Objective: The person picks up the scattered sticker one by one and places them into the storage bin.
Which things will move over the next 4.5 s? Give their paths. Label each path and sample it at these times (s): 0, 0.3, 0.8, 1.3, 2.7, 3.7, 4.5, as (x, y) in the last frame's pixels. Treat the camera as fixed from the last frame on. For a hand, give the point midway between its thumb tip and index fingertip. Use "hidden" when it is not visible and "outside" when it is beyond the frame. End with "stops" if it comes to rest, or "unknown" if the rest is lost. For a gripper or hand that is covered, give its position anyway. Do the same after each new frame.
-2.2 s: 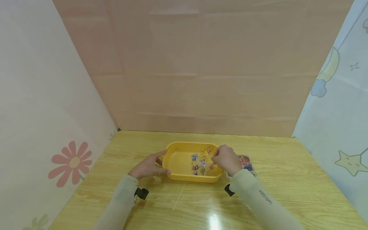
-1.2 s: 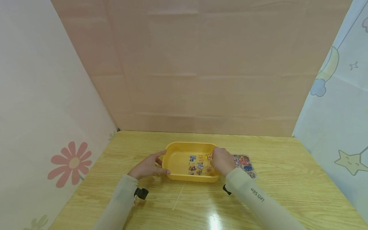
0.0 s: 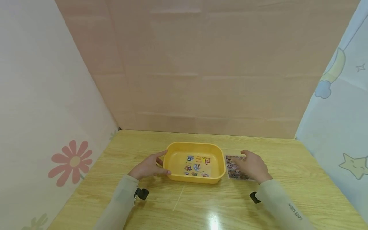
clear sticker sheet: (236, 167) (236, 167) (236, 167) (242, 168) (240, 168) (242, 155) (231, 150)
right hand: (242, 158) (248, 164) (250, 166) (250, 166) (259, 166) (261, 153) (247, 147)

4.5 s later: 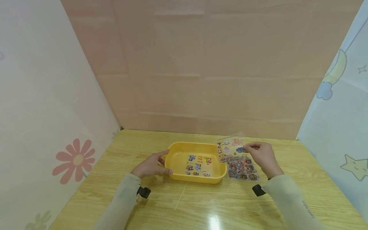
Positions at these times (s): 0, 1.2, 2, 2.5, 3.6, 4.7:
clear sticker sheet: (232, 148) (204, 163) (199, 165) (197, 165) (193, 165) (193, 165)
right hand: (248, 147) (217, 156) (214, 164) (212, 164) (242, 160) (253, 166)

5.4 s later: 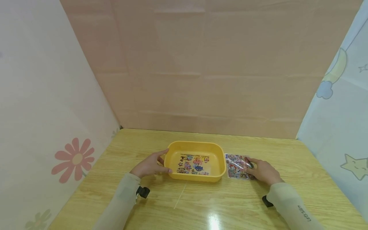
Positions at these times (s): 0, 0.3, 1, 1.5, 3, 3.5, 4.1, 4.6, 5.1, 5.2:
clear sticker sheet: (240, 166) (240, 166) (241, 166) (242, 164) (228, 150) (215, 150) (200, 155) (195, 161) stops
right hand: (251, 165) (252, 166) (259, 165) (261, 164) (245, 151) (232, 149) (215, 153) (209, 156) stops

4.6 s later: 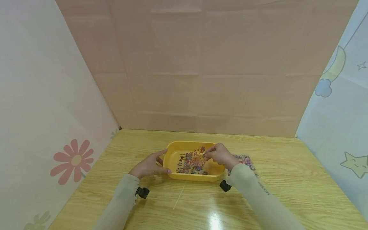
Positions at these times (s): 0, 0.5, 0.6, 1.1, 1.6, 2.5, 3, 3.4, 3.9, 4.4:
right hand: (208, 155) (208, 158) (209, 157) (209, 156) (209, 157) (233, 152) (247, 160) (250, 163) stops

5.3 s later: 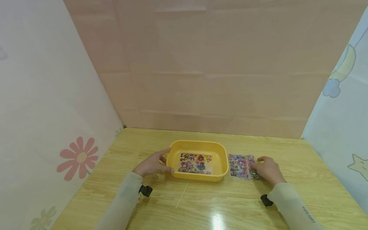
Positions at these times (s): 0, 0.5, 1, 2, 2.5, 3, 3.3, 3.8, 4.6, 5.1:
clear sticker sheet: (243, 166) (243, 166) (244, 164) (245, 156) (240, 151) (230, 150) (223, 149) (210, 152) (199, 161) (197, 163)
right hand: (260, 163) (262, 164) (263, 164) (266, 156) (260, 151) (249, 149) (240, 148) (226, 148) (212, 155) (211, 160)

